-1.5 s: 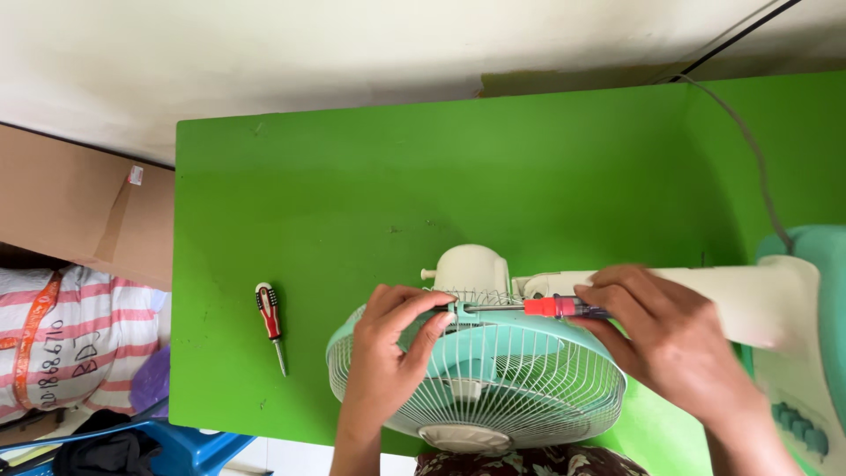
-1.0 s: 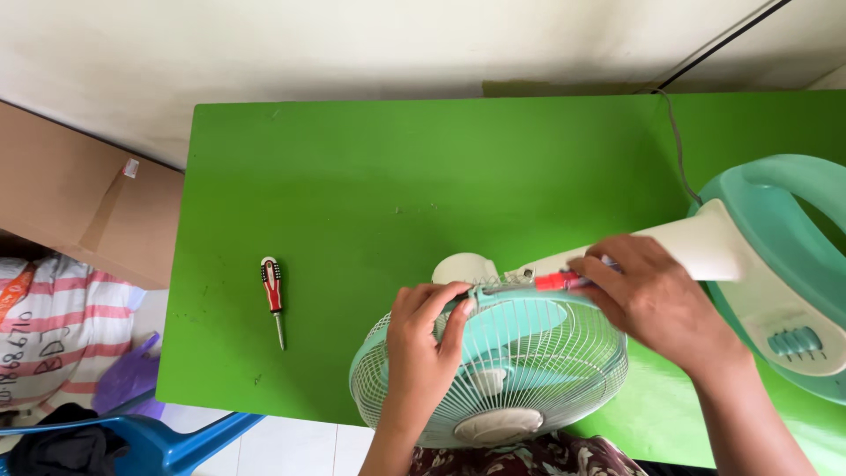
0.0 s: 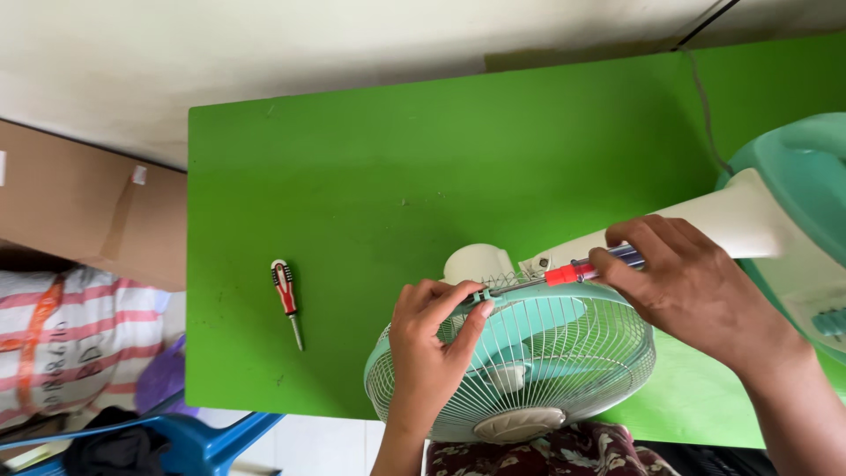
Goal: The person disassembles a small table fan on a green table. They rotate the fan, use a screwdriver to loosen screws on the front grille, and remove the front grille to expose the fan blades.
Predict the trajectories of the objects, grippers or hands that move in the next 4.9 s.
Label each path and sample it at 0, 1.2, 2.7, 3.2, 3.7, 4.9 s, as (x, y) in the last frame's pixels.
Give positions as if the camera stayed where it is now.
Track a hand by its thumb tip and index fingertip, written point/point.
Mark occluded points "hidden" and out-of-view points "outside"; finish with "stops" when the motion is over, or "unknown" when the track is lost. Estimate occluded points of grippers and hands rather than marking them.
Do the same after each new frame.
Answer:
teal and white table fan: (562, 321) (569, 317) (579, 329) (572, 328) (564, 324) (521, 263)
purple-handled screwdriver with red collar: (562, 275) (556, 284) (551, 277) (549, 273) (558, 262) (602, 331)
left hand: (490, 307)/(478, 286) (480, 316)/(468, 293) (484, 303)/(468, 287) (481, 301)/(465, 286) (482, 288)/(466, 263) (426, 358)/(400, 279)
right hand: (617, 281)/(603, 254) (605, 295)/(602, 257) (578, 291)/(581, 252) (588, 276)/(581, 257) (599, 266)/(593, 260) (563, 353)/(618, 295)

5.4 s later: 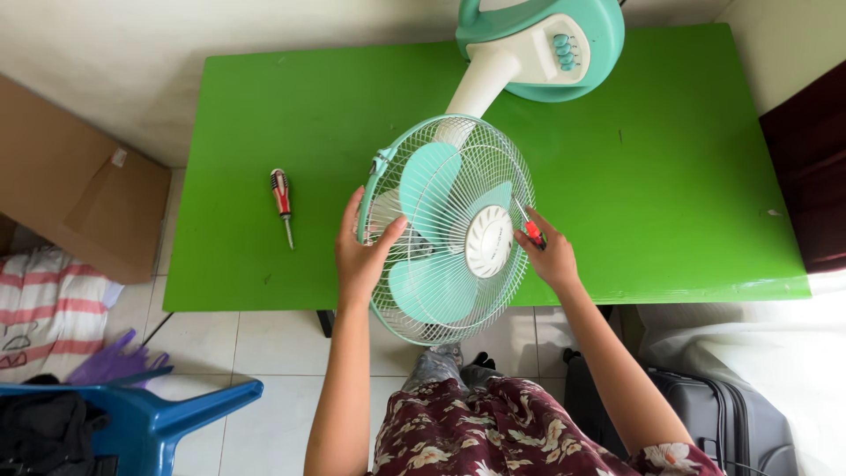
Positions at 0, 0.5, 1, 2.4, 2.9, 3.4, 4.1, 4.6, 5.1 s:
teal and white table fan: (456, 172) (453, 172) (473, 181) (516, 190) (515, 166) (511, 157) (514, 171) stops
purple-handled screwdriver with red collar: (531, 229) (502, 273) (426, 321) (634, 316) (711, 248) (672, 281) (515, 228) (524, 210) (526, 204)
left hand: (405, 221)/(365, 190) (403, 228)/(364, 195) (406, 178)/(423, 145) (524, 188)/(530, 171) (555, 197)/(550, 169) (566, 240)/(570, 196) (483, 229)/(481, 207) (494, 215)/(508, 188) (495, 205)/(499, 183)
right hand: (515, 235)/(531, 207) (482, 266)/(495, 235) (398, 329)/(459, 259) (640, 328)/(637, 261) (682, 259)/(694, 204) (649, 283)/(634, 269) (603, 248)/(625, 222) (602, 251)/(617, 229) (601, 255)/(615, 238)

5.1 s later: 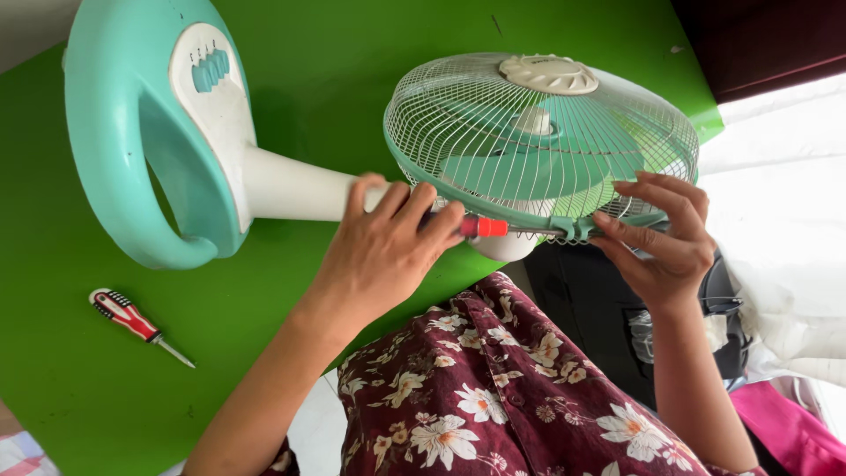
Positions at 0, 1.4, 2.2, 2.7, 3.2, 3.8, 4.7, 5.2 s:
teal and white table fan: (443, 159) (440, 142) (435, 150) (440, 148) (450, 152) (466, 161) (453, 182) (452, 187)
purple-handled screwdriver with red collar: (492, 227) (510, 209) (508, 226) (505, 231) (506, 222) (508, 238) (488, 269) (482, 284)
left hand: (451, 238)/(447, 212) (479, 227)/(460, 197) (485, 231)/(461, 226) (493, 225)/(462, 225) (503, 215)/(469, 224) (503, 261)/(464, 228) (492, 290)/(439, 236) (488, 315)/(456, 253)
right hand: (586, 234)/(602, 217) (595, 219)/(608, 198) (593, 227)/(608, 206) (588, 230)/(604, 207) (586, 226)/(601, 204) (600, 244)/(612, 227) (597, 289)/(597, 261) (595, 302)/(597, 272)

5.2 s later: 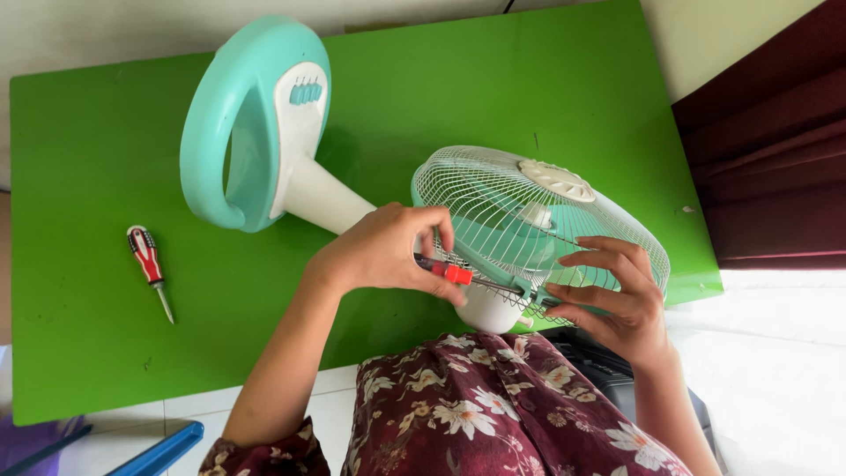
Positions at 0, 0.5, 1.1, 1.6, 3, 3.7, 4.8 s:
teal and white table fan: (456, 205) (453, 208) (452, 207) (458, 207) (443, 174) (441, 167) (446, 170)
purple-handled screwdriver with red collar: (460, 275) (463, 272) (464, 279) (473, 259) (461, 212) (463, 203) (458, 196)
left hand: (458, 299)/(446, 248) (457, 295)/(442, 241) (447, 291)/(436, 266) (455, 267)/(435, 254) (447, 222)/(437, 200) (450, 213)/(443, 191) (457, 211)/(461, 193)
right hand: (547, 318)/(552, 291) (546, 323)/(554, 292) (547, 323)/(557, 291) (549, 300)/(561, 277) (522, 271)/(560, 230) (525, 273)/(562, 232) (539, 274)/(565, 233)

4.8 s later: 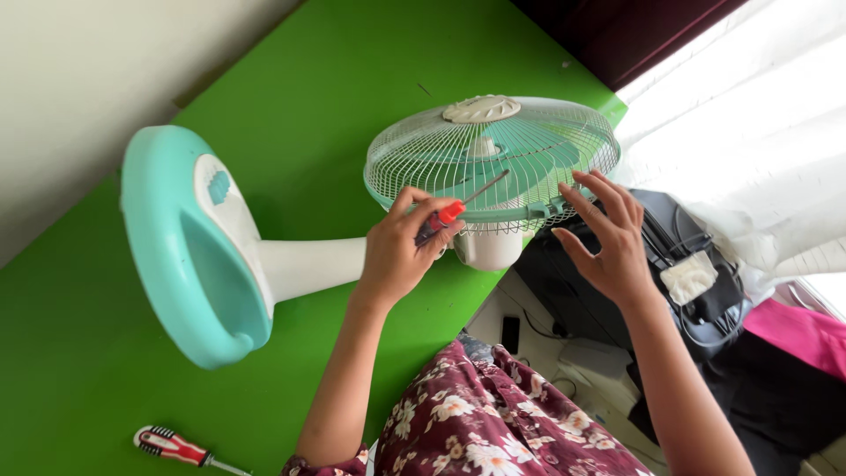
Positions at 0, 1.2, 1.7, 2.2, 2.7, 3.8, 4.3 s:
teal and white table fan: (416, 185) (456, 200) (447, 201) (448, 193) (445, 205) (430, 229) (441, 242)
purple-handled screwdriver with red collar: (452, 212) (490, 221) (498, 228) (374, 161) (378, 190) (456, 251) (542, 274)
left hand: (461, 227)/(452, 206) (520, 231)/(479, 198) (513, 234)/(485, 207) (403, 169)/(390, 172) (407, 194)/(393, 202) (459, 271)/(458, 255) (547, 295)/(519, 277)
right hand: (555, 234)/(563, 188) (618, 190)/(593, 110) (627, 174)/(588, 88) (622, 162)/(627, 77) (612, 136)/(608, 83) (614, 152)/(612, 94) (622, 169)/(600, 123)

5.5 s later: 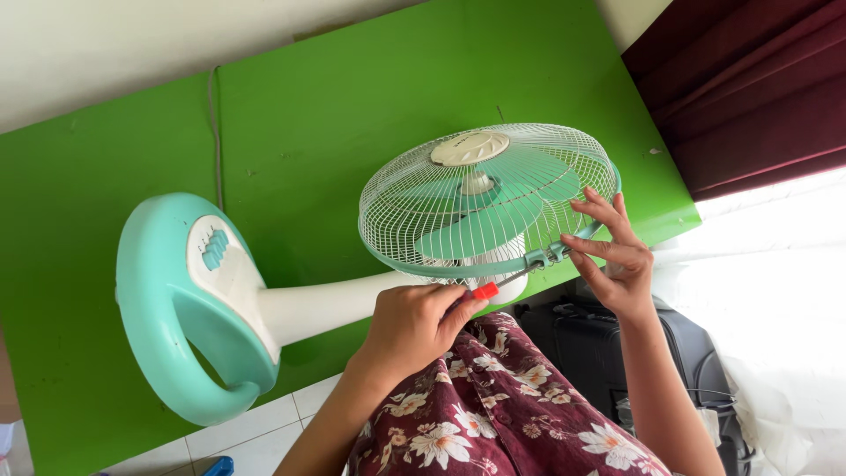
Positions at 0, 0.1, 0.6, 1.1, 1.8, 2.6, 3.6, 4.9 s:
teal and white table fan: (423, 231) (423, 232) (425, 229) (425, 226) (410, 234) (408, 234) (399, 246) (396, 239)
purple-handled screwdriver with red collar: (485, 291) (487, 290) (485, 273) (483, 279) (482, 279) (480, 283) (452, 297) (450, 282)
left hand: (484, 304)/(465, 295) (488, 313)/(465, 300) (487, 288)/(453, 275) (485, 299)/(450, 282) (474, 296)/(447, 285) (477, 306)/(438, 284) (452, 325)/(415, 302) (443, 282)/(423, 295)
right hand: (568, 253)/(564, 238) (569, 257)/(566, 240) (555, 259)/(564, 236) (555, 259)/(566, 236) (565, 256)/(574, 238) (566, 264)/(577, 242) (537, 277)/(541, 252) (533, 263)/(537, 241)

